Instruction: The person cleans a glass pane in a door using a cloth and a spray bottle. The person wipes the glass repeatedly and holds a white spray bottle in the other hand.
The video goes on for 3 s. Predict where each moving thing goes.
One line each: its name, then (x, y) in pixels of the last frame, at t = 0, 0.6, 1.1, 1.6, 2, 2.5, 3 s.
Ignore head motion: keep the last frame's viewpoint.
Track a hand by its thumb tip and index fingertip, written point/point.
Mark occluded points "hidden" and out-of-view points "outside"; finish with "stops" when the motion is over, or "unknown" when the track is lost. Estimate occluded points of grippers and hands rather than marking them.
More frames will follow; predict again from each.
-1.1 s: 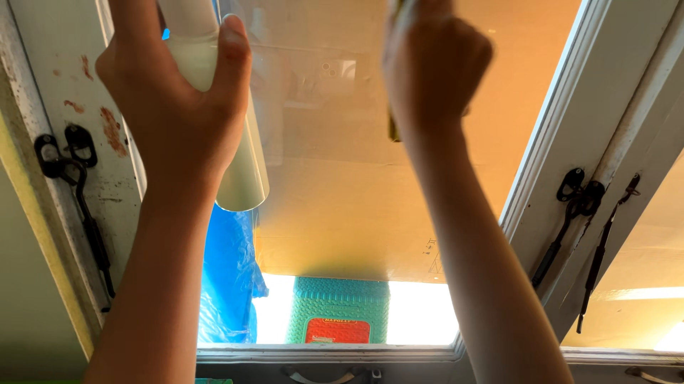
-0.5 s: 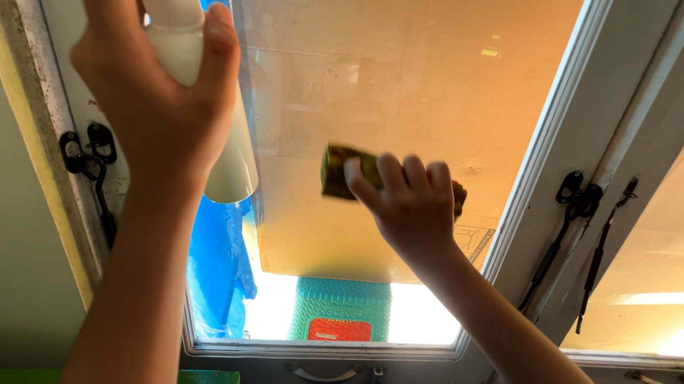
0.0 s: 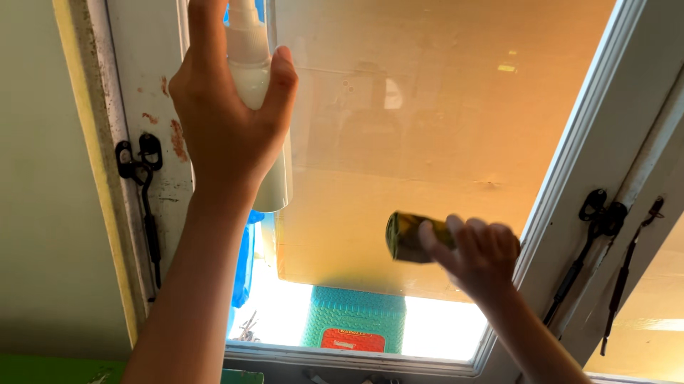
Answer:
white spray bottle: (256, 105) (232, 111) (239, 115) (269, 107) (268, 113) (266, 108) (291, 109)
folded dark yellow cloth: (447, 241) (467, 114) (515, 31) (450, 65) (385, 135) (382, 214) (450, 232)
left hand: (270, 67)/(231, 0) (253, 68)/(208, 12) (256, 85)/(222, 24) (286, 73)/(250, 8) (282, 78)/(250, 16) (282, 74)/(255, 13) (310, 77)/(291, 4)
right hand: (435, 228)/(428, 226) (453, 106)/(463, 106) (477, 46)/(518, 17) (418, 54)/(462, 39) (354, 138)/(375, 109) (366, 200)/(363, 199) (433, 217)/(434, 216)

